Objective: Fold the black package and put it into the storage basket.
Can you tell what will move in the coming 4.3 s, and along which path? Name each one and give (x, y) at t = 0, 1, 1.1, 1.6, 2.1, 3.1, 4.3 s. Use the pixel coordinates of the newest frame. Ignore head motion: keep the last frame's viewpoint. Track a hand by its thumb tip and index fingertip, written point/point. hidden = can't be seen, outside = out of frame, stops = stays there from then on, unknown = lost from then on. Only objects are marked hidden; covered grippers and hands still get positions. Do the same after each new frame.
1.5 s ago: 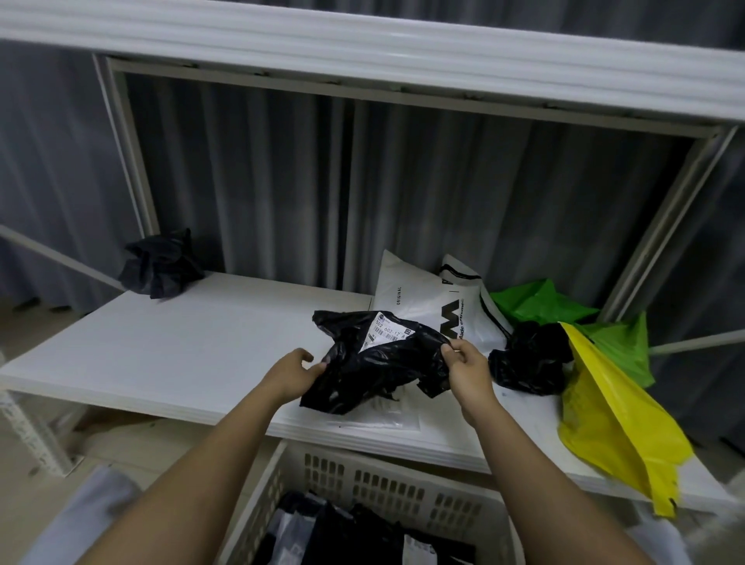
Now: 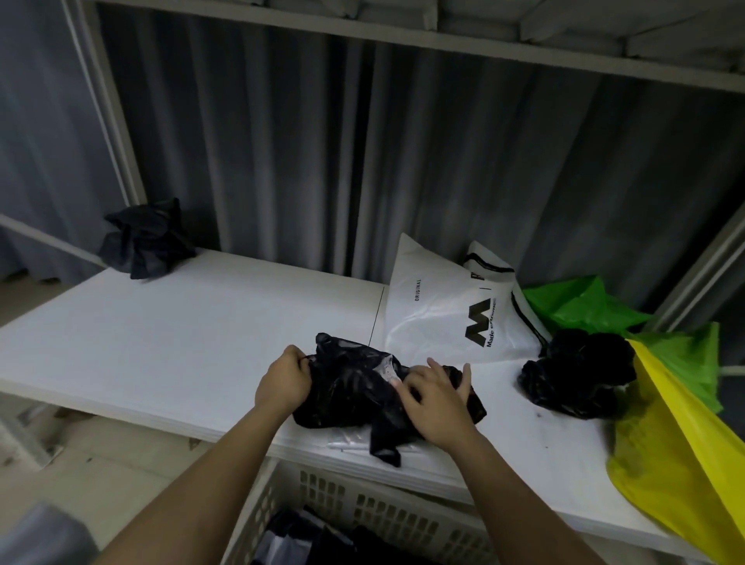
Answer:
black plastic package: (375, 394) (366, 391) (371, 392) (367, 396) (369, 401) (370, 401) (390, 435)
left hand: (301, 357)/(301, 362) (350, 399)/(344, 376) (354, 404)/(346, 379) (374, 390)/(368, 355) (369, 402)/(362, 373) (362, 409)/(352, 383) (280, 478)/(295, 447)
right hand: (394, 375)/(400, 392) (391, 431)/(373, 415) (401, 425)/(379, 411) (367, 415)/(380, 380) (361, 427)/(385, 373) (382, 428)/(397, 406) (484, 515)/(477, 499)

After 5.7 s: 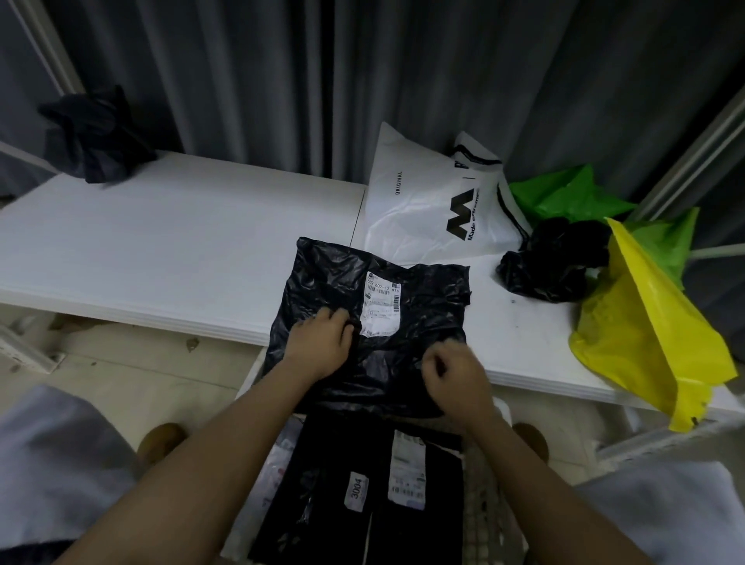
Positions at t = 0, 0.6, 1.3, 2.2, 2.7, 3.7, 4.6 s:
black plastic package: (372, 328) (370, 323) (363, 324) (360, 314) (364, 318) (362, 384) (363, 493)
left hand: (350, 325)/(344, 314) (303, 239)/(292, 241) (353, 279)/(337, 253) (355, 315)/(348, 285) (336, 300)/(323, 274) (275, 338)/(274, 343) (309, 472)/(298, 421)
right hand: (427, 358)/(427, 368) (456, 270)/(464, 259) (372, 287)/(384, 260) (360, 332)/(374, 291) (387, 306)/(402, 279) (453, 391)/(463, 356) (427, 521)/(432, 479)

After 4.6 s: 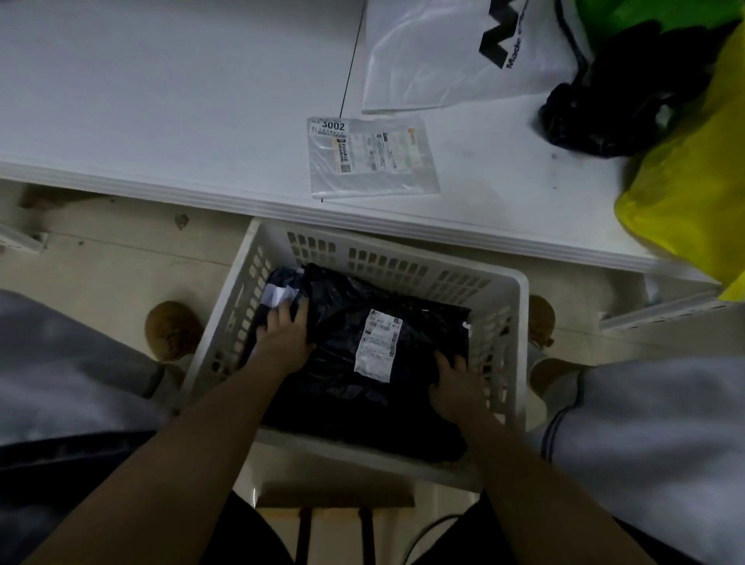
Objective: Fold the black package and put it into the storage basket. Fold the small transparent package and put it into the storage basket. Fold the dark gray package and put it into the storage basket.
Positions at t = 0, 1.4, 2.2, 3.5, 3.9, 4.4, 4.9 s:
small transparent package: (372, 156) (371, 156) (394, 282) (418, 389) (403, 368) stops
left hand: (316, 342)/(301, 296) (359, 211)/(356, 164) (367, 275)/(374, 277) (407, 377)/(399, 336) (356, 289)/(351, 296) (167, 96)/(172, 83) outside
right hand: (432, 383)/(439, 348) (383, 201)/(385, 176) (411, 251)/(426, 240) (432, 368)/(442, 330) (374, 287)/(381, 270) (199, 89)/(200, 76) outside

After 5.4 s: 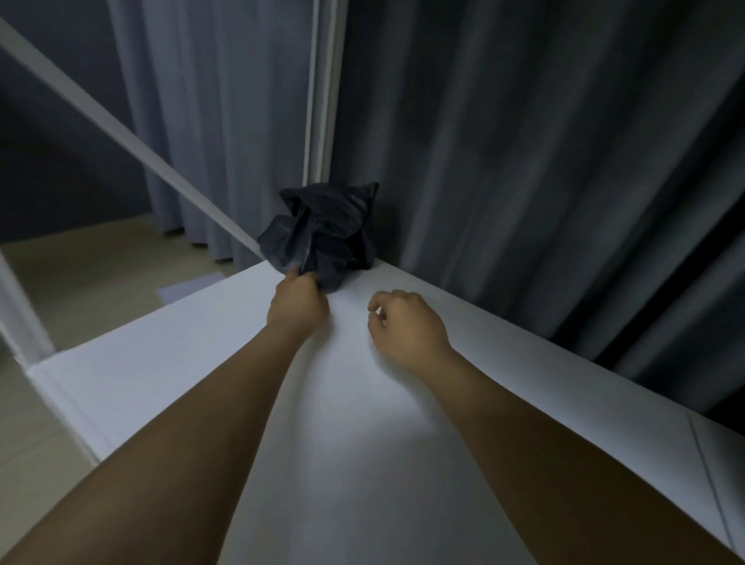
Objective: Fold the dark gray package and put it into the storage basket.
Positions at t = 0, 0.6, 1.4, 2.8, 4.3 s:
dark gray plastic package: (320, 233) (438, 350) hidden outside outside
left hand: (310, 294)/(315, 289) (587, 417)/(601, 397) unknown
right hand: (376, 307)/(372, 302) (528, 460)/(540, 390) unknown

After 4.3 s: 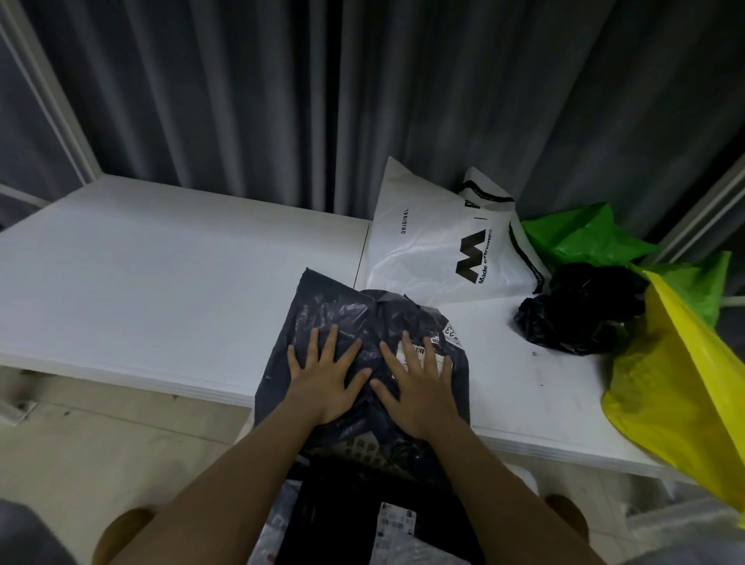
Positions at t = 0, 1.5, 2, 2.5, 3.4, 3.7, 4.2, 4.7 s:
dark gray plastic package: (363, 367) (362, 377) (365, 388) (365, 403) (366, 410) (359, 403) (362, 414) (367, 413)
left hand: (369, 369)/(360, 334) (282, 488)/(300, 431) (277, 461)/(302, 401) (261, 494)/(296, 430) (376, 339)/(369, 302) (373, 346)/(363, 308) (369, 345)/(359, 312) (370, 352)/(353, 312)
right hand: (376, 382)/(383, 339) (431, 473)/(428, 440) (449, 488)/(449, 456) (436, 519)/(437, 476) (394, 326)/(393, 295) (373, 338)/(375, 308) (417, 324)/(428, 303) (458, 322)/(451, 321)

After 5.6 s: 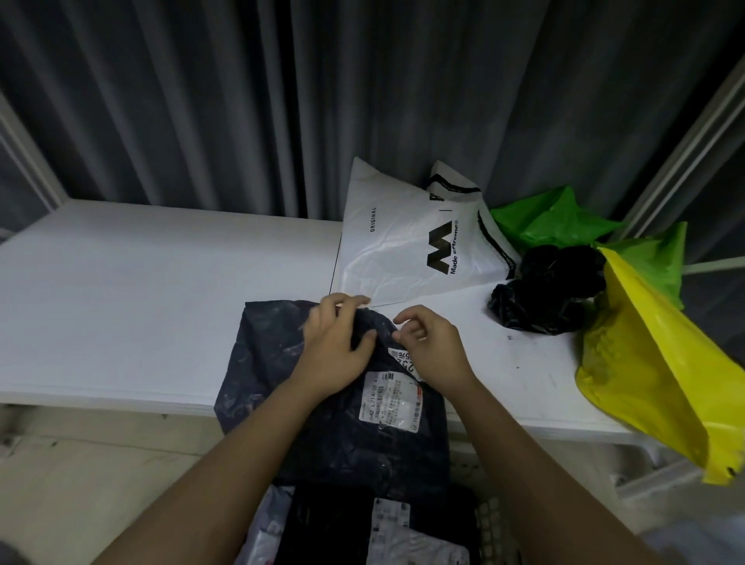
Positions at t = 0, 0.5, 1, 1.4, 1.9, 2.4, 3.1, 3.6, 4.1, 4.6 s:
dark gray plastic package: (338, 398) (345, 385) (424, 379) (411, 365) (360, 380) (364, 438) (353, 415) (352, 416) (352, 411) (350, 329)
left hand: (371, 327)/(366, 294) (347, 273)/(330, 283) (326, 236)/(306, 171) (343, 242)/(325, 248) (248, 204)/(251, 249) (293, 307)/(286, 339) (342, 347)/(331, 315) (340, 349)/(328, 316) (308, 356)/(276, 306) (319, 323)/(310, 288)
right hand: (395, 333)/(394, 325) (410, 326)/(416, 302) (478, 302)/(474, 291) (469, 287)/(468, 245) (451, 268)/(479, 190) (391, 372)/(401, 326) (344, 355)/(361, 314) (348, 358)/(363, 321) (427, 365)/(440, 330) (432, 276)/(445, 252)

